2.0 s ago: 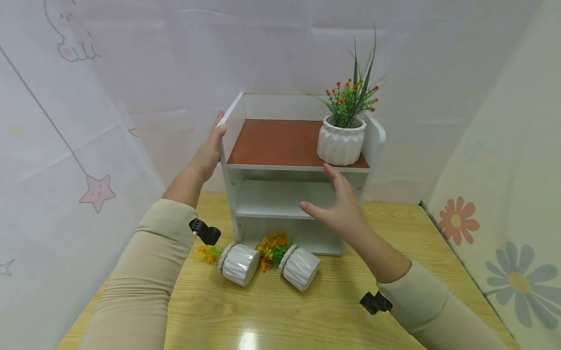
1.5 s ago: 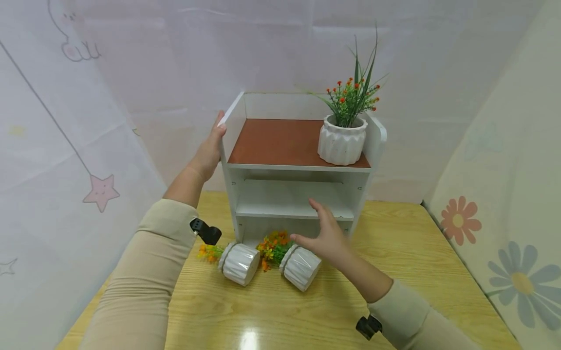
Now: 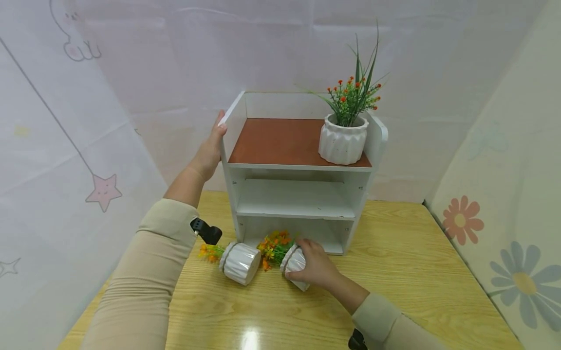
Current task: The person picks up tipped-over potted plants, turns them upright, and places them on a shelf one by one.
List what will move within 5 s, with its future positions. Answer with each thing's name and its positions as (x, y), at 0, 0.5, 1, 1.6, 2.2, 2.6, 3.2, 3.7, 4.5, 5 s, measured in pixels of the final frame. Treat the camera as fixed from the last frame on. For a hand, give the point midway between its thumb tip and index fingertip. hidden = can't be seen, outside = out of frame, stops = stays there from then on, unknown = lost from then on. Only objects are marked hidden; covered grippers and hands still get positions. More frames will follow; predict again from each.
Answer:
white pot with dense yellow and orange flowers: (296, 265) (296, 265) (296, 262) (300, 262) (308, 266) (315, 270) (322, 274) (326, 276) (324, 278) (321, 274)
right hand: (297, 259) (297, 262) (298, 260) (306, 262) (317, 267) (325, 271) (335, 275) (339, 281) (334, 283) (331, 276)

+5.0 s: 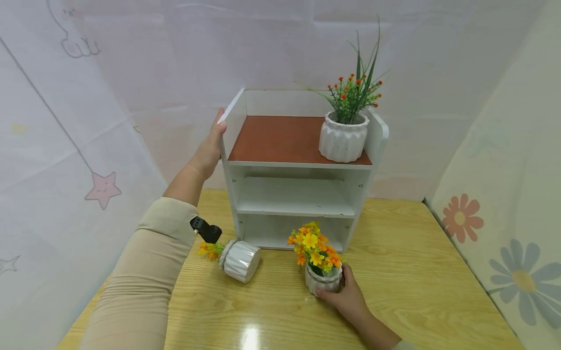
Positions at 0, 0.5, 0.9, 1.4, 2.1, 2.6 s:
white pot with dense yellow and orange flowers: (322, 273) (320, 264) (314, 254) (309, 230) (306, 179) (295, 154)
right hand: (332, 275) (331, 265) (323, 255) (318, 232) (315, 182) (305, 151)

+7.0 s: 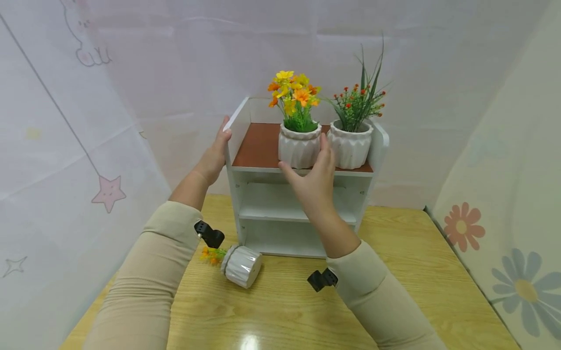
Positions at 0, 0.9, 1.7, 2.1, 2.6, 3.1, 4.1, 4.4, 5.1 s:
right hand: (307, 147) (277, 178) (256, 214) (248, 232) (237, 248) (234, 256) (236, 260) (236, 260) (248, 262)

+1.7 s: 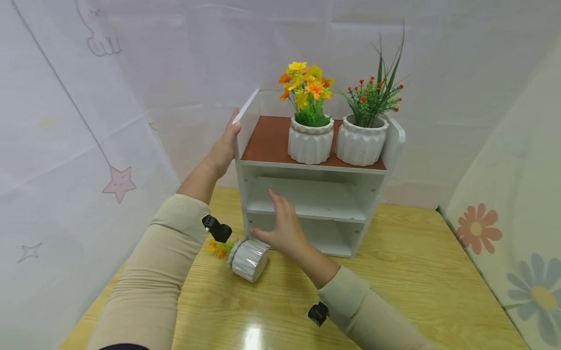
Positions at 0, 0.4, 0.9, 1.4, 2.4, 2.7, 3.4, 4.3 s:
white pot with sparse yellow and orange flowers: (247, 259) (247, 259) (247, 259) (244, 258) (243, 257) (244, 257) (251, 258) (264, 260)
right hand: (264, 210) (255, 228) (244, 243) (241, 250) (243, 255) (243, 254) (255, 257) (273, 260)

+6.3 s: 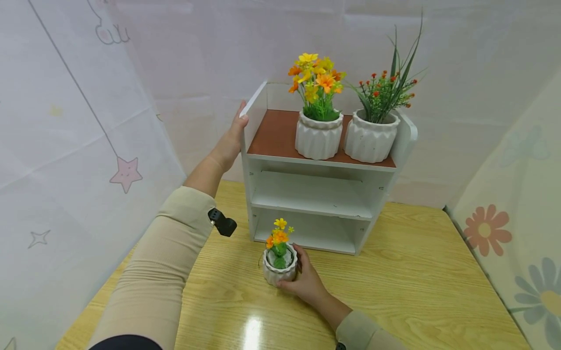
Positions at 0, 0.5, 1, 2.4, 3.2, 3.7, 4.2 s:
white pot with sparse yellow and orange flowers: (280, 263) (279, 264) (280, 250) (272, 148) (270, 132) (270, 129) (270, 125)
right hand: (289, 264) (288, 264) (289, 249) (283, 144) (280, 125) (279, 122) (280, 119)

